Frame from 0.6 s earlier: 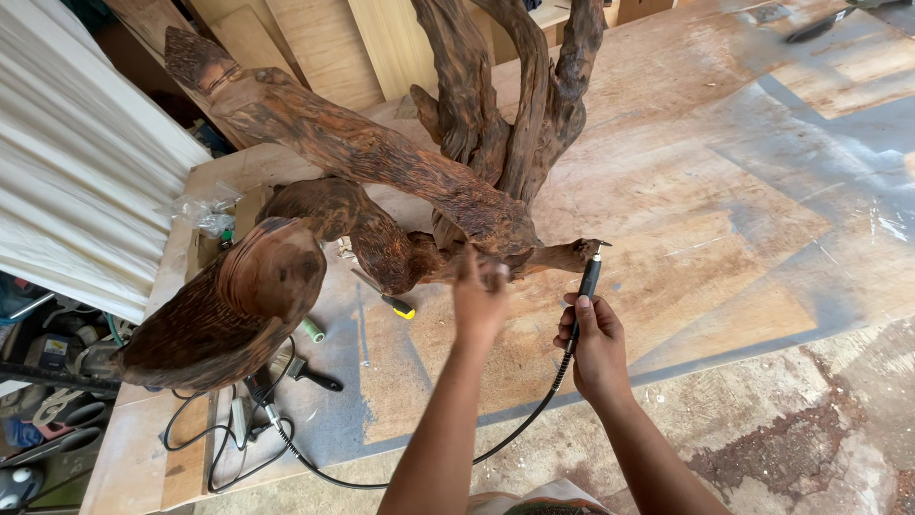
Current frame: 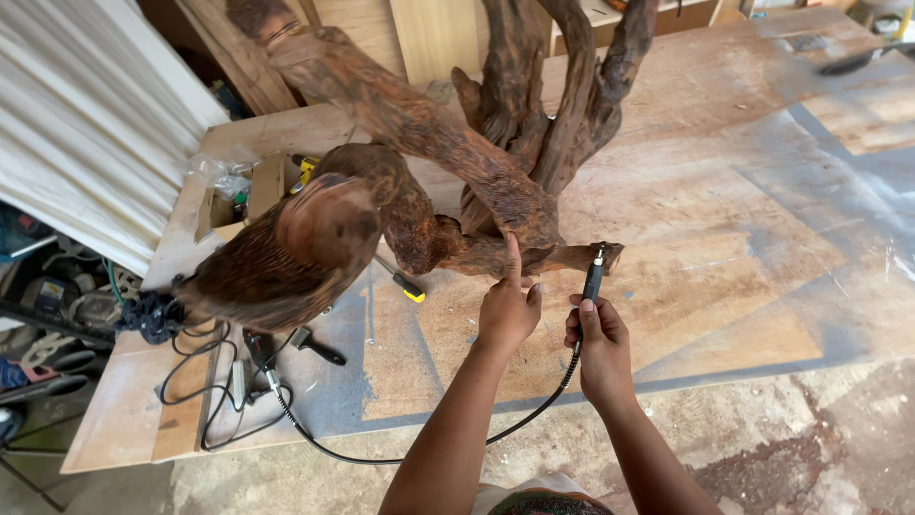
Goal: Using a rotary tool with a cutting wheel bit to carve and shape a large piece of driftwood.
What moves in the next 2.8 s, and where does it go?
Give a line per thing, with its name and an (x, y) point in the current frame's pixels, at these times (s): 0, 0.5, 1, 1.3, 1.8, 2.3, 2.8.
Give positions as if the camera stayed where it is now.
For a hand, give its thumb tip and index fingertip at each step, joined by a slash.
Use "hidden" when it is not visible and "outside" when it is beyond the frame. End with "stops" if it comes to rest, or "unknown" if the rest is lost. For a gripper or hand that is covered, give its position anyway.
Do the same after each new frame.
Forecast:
large dark driftwood piece: (515, 203) (515, 203) (515, 203) (510, 187) (508, 195) (477, 190) (455, 177)
rotary tool flex-shaft handpiece with cutting wheel: (590, 286) (570, 293) (575, 300) (524, 297) (517, 291) (503, 277) (508, 266)
left hand: (534, 291)/(504, 235) (527, 252)/(488, 220) (471, 277)/(472, 269) (397, 235)/(384, 217) (411, 227)/(395, 227) (385, 194)/(354, 167) (376, 151)/(355, 137)
right hand: (588, 301)/(570, 302) (565, 311)/(550, 310) (568, 318)/(553, 317) (522, 316)/(509, 315) (512, 308)/(500, 309) (498, 298)/(487, 296) (501, 282)/(489, 290)

